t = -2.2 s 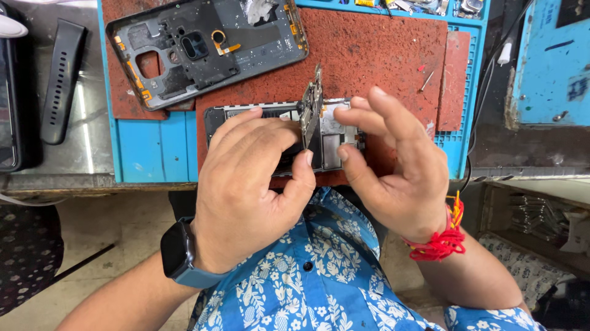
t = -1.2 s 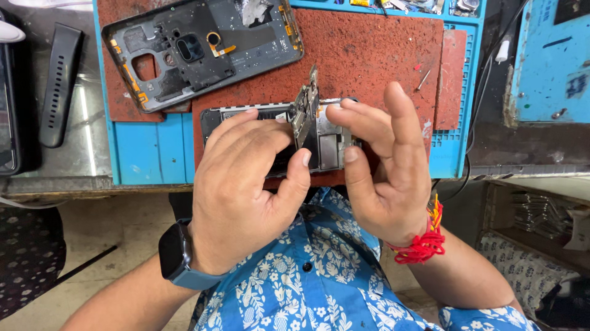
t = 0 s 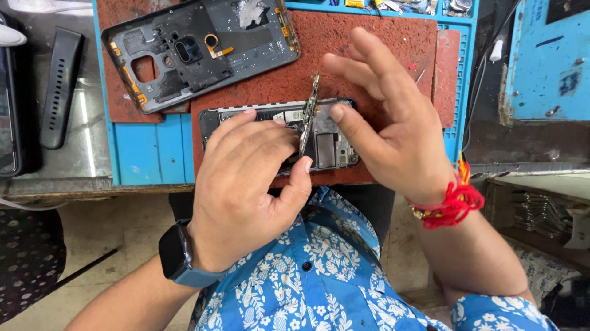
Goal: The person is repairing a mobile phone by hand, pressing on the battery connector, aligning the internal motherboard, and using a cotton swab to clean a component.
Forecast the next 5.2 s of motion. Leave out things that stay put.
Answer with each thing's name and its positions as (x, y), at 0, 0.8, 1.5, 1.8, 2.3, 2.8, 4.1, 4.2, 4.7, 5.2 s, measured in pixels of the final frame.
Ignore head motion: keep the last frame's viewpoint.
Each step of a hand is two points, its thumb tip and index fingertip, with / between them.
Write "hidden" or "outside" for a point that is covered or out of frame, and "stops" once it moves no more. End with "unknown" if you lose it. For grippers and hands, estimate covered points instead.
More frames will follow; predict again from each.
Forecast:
phone motherboard: (309, 116) (298, 138) (291, 134) (288, 136) (286, 141) stops
small thin metal tool: (420, 75) (420, 75) (420, 75) (412, 79) (288, 106) (267, 106) (275, 104) (274, 104) (278, 109) (283, 107)
left hand: (307, 161)/(296, 145) (314, 164)/(301, 86) (310, 168)/(274, 81) (309, 170)/(269, 85) (306, 173)/(267, 95) (306, 172)/(267, 96) (304, 174)/(268, 100) stops
right hand: (337, 114)/(362, 36) (314, 119)/(309, 71) (455, 91)/(466, 73) (426, 87)/(424, 74) (315, 123)/(311, 108) (310, 116)/(296, 102) (324, 123)/(290, 111) (323, 123)/(287, 110) (310, 115)/(300, 105) (316, 120)/(299, 110)

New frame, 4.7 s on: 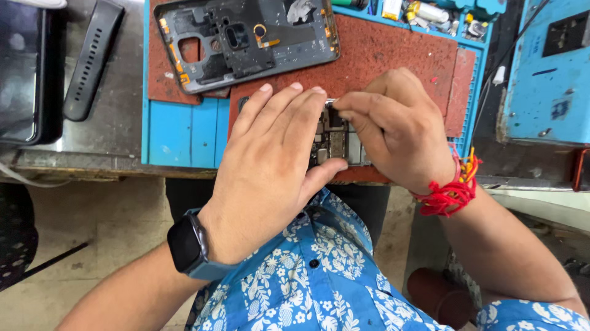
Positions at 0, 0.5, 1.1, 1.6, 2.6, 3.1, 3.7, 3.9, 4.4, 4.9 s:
phone motherboard: (329, 138) (329, 137) (327, 138) (328, 139) (327, 137) (330, 134) (336, 138) (341, 135) (379, 138) (369, 132)
small thin metal tool: (331, 101) (332, 101) (332, 100) (333, 99) (419, 90) (426, 88) (434, 86) stops
left hand: (339, 166)/(320, 95) (341, 168)/(321, 95) (340, 166)/(320, 93) (339, 168)/(320, 95) (343, 167)/(320, 90) (345, 171)/(329, 89) (352, 177)/(337, 91) (351, 187)/(339, 80) (358, 175)/(398, 83) (353, 169)/(372, 71)
right hand: (347, 113)/(341, 102) (349, 119)/(338, 107) (350, 118)/(339, 105) (357, 121)/(339, 109) (435, 100)/(431, 96) (411, 110)/(414, 99) (373, 141)/(359, 128) (394, 136)/(392, 127) (425, 142)/(432, 131) (376, 167)/(395, 146)

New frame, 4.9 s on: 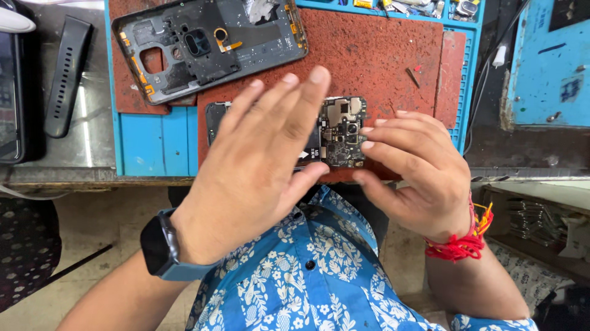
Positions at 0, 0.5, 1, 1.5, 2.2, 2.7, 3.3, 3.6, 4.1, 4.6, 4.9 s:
left hand: (324, 174)/(314, 73) (319, 183)/(308, 81) (319, 183)/(311, 82) (321, 179)/(312, 74) (326, 182)/(320, 120) (327, 176)/(329, 138) (320, 177)/(330, 136) (316, 182)/(339, 151) (323, 179)/(343, 142) (335, 171)/(346, 103) (336, 170)/(345, 102)
right hand: (354, 169)/(369, 145) (352, 165)/(368, 145) (358, 171)/(371, 145) (358, 167)/(375, 146) (353, 172)/(352, 128) (364, 167)/(360, 154) (363, 171)/(358, 160) (366, 172)/(359, 166) (361, 166)/(365, 159) (363, 163)/(365, 154) (356, 170)/(363, 153)

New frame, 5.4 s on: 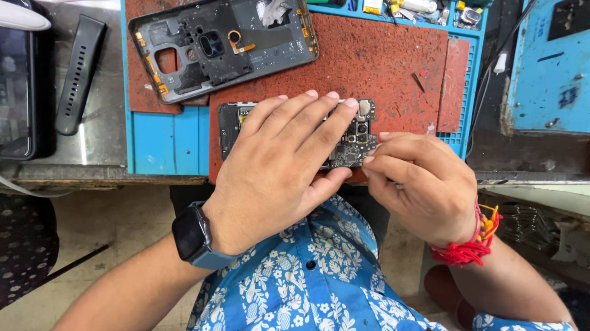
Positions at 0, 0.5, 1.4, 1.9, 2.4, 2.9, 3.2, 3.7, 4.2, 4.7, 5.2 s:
phone motherboard: (355, 135) (348, 139) (350, 130) (346, 127) (354, 127) (355, 130) (354, 134) (352, 135) (351, 135) (354, 132) (355, 129)
left hand: (343, 175)/(350, 104) (342, 173)/(351, 108) (343, 173)/(349, 135) (333, 169)/(345, 135) (342, 169)/(350, 123) (346, 169)/(360, 107) (344, 170)/(355, 107) (343, 173)/(350, 116) (345, 172)/(351, 103) (348, 172)/(349, 114) (342, 169)/(347, 113)
right hand: (369, 164)/(374, 160) (366, 169)/(367, 158) (359, 172)/(366, 156) (352, 172)/(361, 148) (347, 169)/(375, 147) (365, 154)/(374, 104) (379, 126)/(372, 106) (376, 130)/(364, 111) (379, 172)/(372, 153) (371, 161)/(375, 149) (372, 160)/(372, 151)

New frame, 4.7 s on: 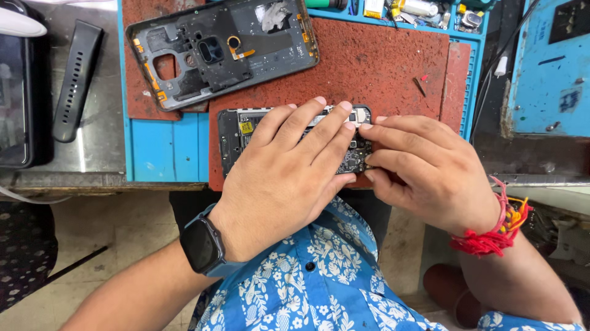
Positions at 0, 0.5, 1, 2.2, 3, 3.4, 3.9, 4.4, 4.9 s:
phone motherboard: (353, 142) (354, 138) (353, 139) (351, 144) (352, 146) (353, 146) (355, 155) (355, 155) hidden
black motherboard cover with camera lens: (215, 52) (215, 52) (215, 52) (223, 56) (236, 47) (258, 51) (327, 115) (365, 148) (349, 147)
left hand: (348, 179)/(348, 121) (341, 175)/(346, 120) (340, 173)/(345, 123) (236, 93)/(201, 13) (255, 44)/outside (255, 61)/outside (321, 164)/(390, 117) (367, 181)/(450, 154) (341, 184)/(356, 107)
right hand: (370, 167)/(374, 155) (371, 166)/(371, 157) (374, 172)/(371, 166) (381, 171)/(361, 160) (380, 168)/(362, 163) (379, 169)/(361, 162) (380, 162)/(383, 143) (401, 154)/(415, 119) (376, 171)/(378, 156)

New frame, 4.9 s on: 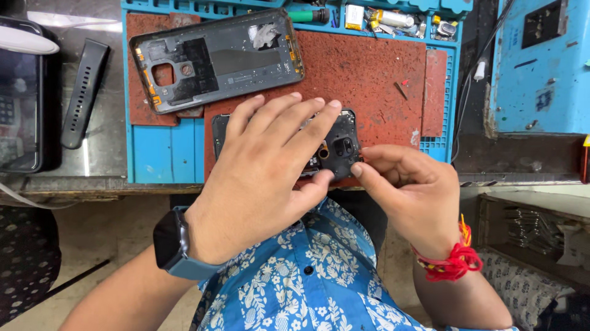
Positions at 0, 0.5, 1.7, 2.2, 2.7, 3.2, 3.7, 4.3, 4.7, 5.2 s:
black motherboard cover with camera lens: (336, 147) (335, 141) (337, 141) (337, 142) (337, 142) (339, 142) (321, 136) (332, 142) stops
left hand: (326, 179)/(335, 106) (328, 179)/(332, 127) (332, 181)/(336, 129) (328, 179)/(332, 130) (327, 181)/(330, 130) (331, 180)/(336, 130) (316, 172)/(315, 121) (327, 182)/(330, 132) stops
right hand: (362, 170)/(364, 155) (358, 159)/(362, 149) (373, 160)/(378, 142) (397, 156)/(402, 142) (383, 159)/(385, 147) (380, 159)/(382, 149) (351, 170)/(354, 142) (362, 159)/(367, 133) (359, 163)/(355, 144) (357, 166)/(352, 145)

